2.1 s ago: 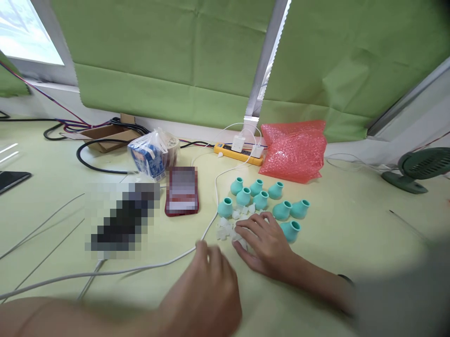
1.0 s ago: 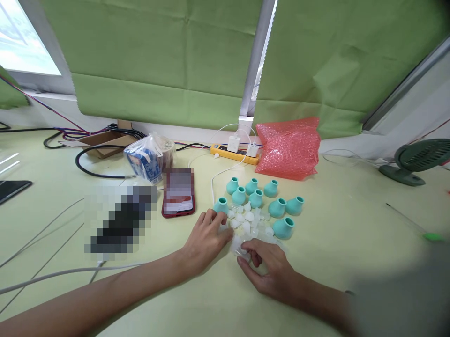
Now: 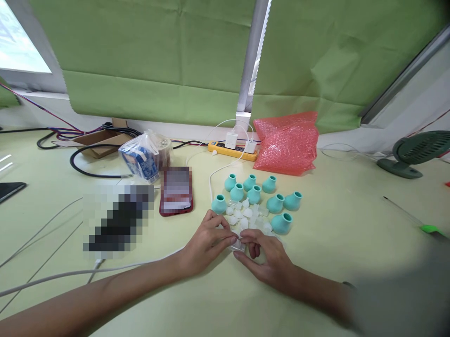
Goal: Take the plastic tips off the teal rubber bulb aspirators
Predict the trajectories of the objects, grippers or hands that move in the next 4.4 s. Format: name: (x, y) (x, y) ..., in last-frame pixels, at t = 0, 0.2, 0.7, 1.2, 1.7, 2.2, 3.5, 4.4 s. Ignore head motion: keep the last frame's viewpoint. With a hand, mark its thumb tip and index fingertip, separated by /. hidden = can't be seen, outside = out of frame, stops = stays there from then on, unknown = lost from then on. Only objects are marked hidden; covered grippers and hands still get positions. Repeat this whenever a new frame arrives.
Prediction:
teal rubber bulb: (219, 205) (219, 205) (219, 205) (219, 205) (219, 205) (219, 205) (219, 205) (222, 268)
clear plastic tube: (238, 244) (238, 245) (238, 247) (239, 246) (239, 245) (240, 246) (242, 242) (256, 258)
left hand: (235, 239)/(240, 245) (234, 237)/(238, 245) (235, 244)/(241, 242) (234, 246)/(243, 243) (235, 250)/(242, 238) (235, 248)/(241, 243) (228, 226)/(225, 195) (239, 278)/(237, 267)
right hand: (238, 253)/(239, 240) (239, 253)/(239, 245) (239, 254)/(240, 243) (239, 254)/(239, 242) (242, 250)/(242, 242) (242, 253)/(242, 239) (247, 249)/(251, 245) (261, 271)/(260, 256)

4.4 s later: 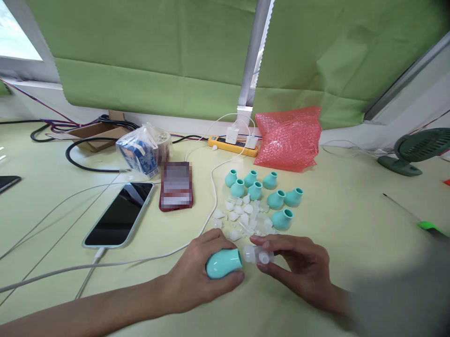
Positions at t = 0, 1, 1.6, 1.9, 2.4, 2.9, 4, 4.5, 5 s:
teal rubber bulb: (223, 264) (221, 268) (222, 273) (214, 274) (209, 253) (213, 261) (213, 267) (261, 156) (260, 169)
clear plastic tube: (258, 255) (243, 262) (243, 263) (238, 263) (231, 241) (235, 255) (234, 261) (275, 142) (264, 160)
white cone tip: hidden hidden hidden (231, 214) (245, 229) (249, 256) (248, 260) (287, 131) (268, 153)
left hand: (240, 274)/(238, 262) (237, 272)/(235, 264) (239, 280)/(237, 260) (230, 276)/(235, 260) (227, 254)/(228, 247) (231, 266)/(229, 268) (232, 273)/(230, 271) (218, 245)/(219, 234) (211, 240)/(217, 230)
right hand: (262, 267)/(263, 252) (246, 273)/(236, 263) (243, 284)/(238, 255) (228, 214)/(226, 207) (238, 235)/(235, 223) (247, 269)/(247, 262) (243, 277)/(236, 261) (279, 132)/(284, 144) (263, 156)/(272, 159)

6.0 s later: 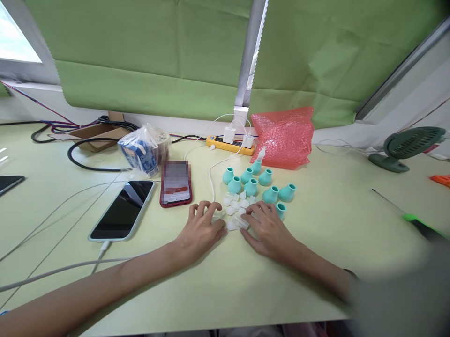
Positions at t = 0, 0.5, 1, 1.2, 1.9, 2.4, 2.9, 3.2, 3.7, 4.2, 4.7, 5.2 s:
teal rubber bulb: (280, 211) (280, 211) (280, 211) (280, 211) (280, 211) (280, 211) (280, 211) (280, 211) (280, 211) (280, 211) (274, 212) (261, 238)
clear plastic tube: (219, 215) (236, 234) (234, 236) (234, 236) (236, 240) (237, 242) (238, 244) (237, 245) (232, 244) (229, 244) (225, 233) (228, 238)
left hand: (222, 226)/(222, 228) (226, 233)/(228, 229) (228, 237)/(231, 236) (228, 240)/(233, 241) (229, 243)/(238, 240) (228, 244)/(240, 237) (230, 249)/(242, 242) (231, 254)/(245, 240) (234, 255)/(239, 237) (232, 255)/(233, 241) (227, 245)/(227, 231) (231, 243)/(229, 234)
right hand: (244, 227)/(243, 221) (241, 244)/(242, 238) (236, 243)/(243, 244) (236, 242)/(243, 246) (236, 242)/(242, 249) (237, 242)/(242, 252) (240, 240)/(242, 251) (240, 242)/(243, 253) (236, 256)/(233, 243) (244, 253)/(240, 235) (272, 213)/(283, 213) (262, 245)/(264, 231)

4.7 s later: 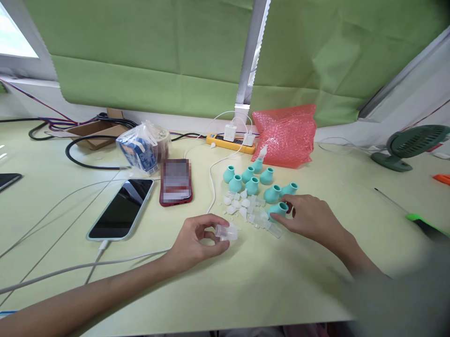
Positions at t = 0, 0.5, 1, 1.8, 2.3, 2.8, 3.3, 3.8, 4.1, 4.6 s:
teal rubber bulb: (277, 212) (265, 240) (260, 251) (254, 251) (248, 253) (212, 257) (211, 249) (211, 245) (212, 248) (214, 251)
clear plastic tube: (226, 232) (229, 238) (232, 247) (230, 251) (234, 239) (231, 249) (231, 241) (230, 237) (232, 241) (232, 244)
white cone tip: hidden hidden hidden hidden hidden hidden (244, 209) (245, 233) (244, 237) (245, 243)
left hand: (228, 245)/(228, 230) (233, 243)/(231, 234) (236, 251)/(234, 243) (234, 261)/(243, 259) (237, 250)/(238, 237) (226, 260)/(229, 243) (230, 253)/(228, 234) (230, 247)/(230, 232) (232, 250)/(233, 233) (233, 251)/(235, 235)
right hand: (275, 212)/(286, 212) (264, 245)/(267, 231) (250, 252)/(247, 246) (242, 268)/(242, 256) (246, 274)/(238, 239) (245, 223)/(245, 214) (247, 214)/(250, 215) (254, 237)/(251, 234) (253, 241)/(250, 238) (253, 249)/(242, 241)

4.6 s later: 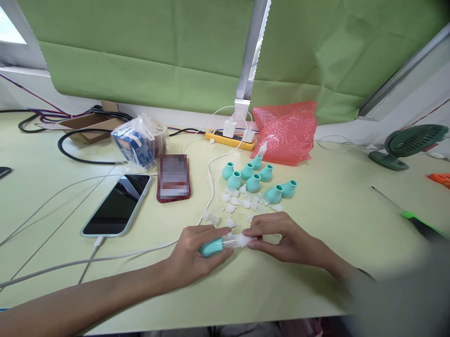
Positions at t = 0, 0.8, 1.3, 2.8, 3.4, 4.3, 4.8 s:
teal rubber bulb: (212, 248) (210, 250) (210, 249) (318, 183) (307, 181) stops
clear plastic tube: (230, 242) (229, 244) (226, 241) (342, 169) (316, 171) stops
white cone tip: (243, 241) (241, 241) (237, 238) (356, 160) (323, 165) stops
clear plastic tube: (212, 218) (212, 218) (212, 218) (212, 218) (214, 225) (217, 236) (227, 241)
left hand: (231, 248)/(233, 232) (230, 252)/(232, 234) (226, 246)/(228, 230) (218, 240)/(233, 225) (210, 234)/(230, 226) (220, 239)/(225, 231) (222, 243)/(230, 239)
right hand: (251, 246)/(240, 239) (250, 246)/(243, 244) (242, 243)/(238, 239) (361, 151)/(361, 154) (322, 162)/(330, 160) (241, 219)/(233, 217) (240, 214)/(238, 214)

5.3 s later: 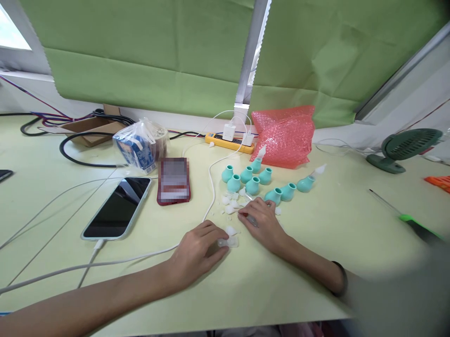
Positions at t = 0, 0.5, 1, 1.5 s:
right hand: (241, 213)/(240, 217) (239, 215)/(238, 219) (234, 241)/(229, 242) (235, 241)/(229, 240)

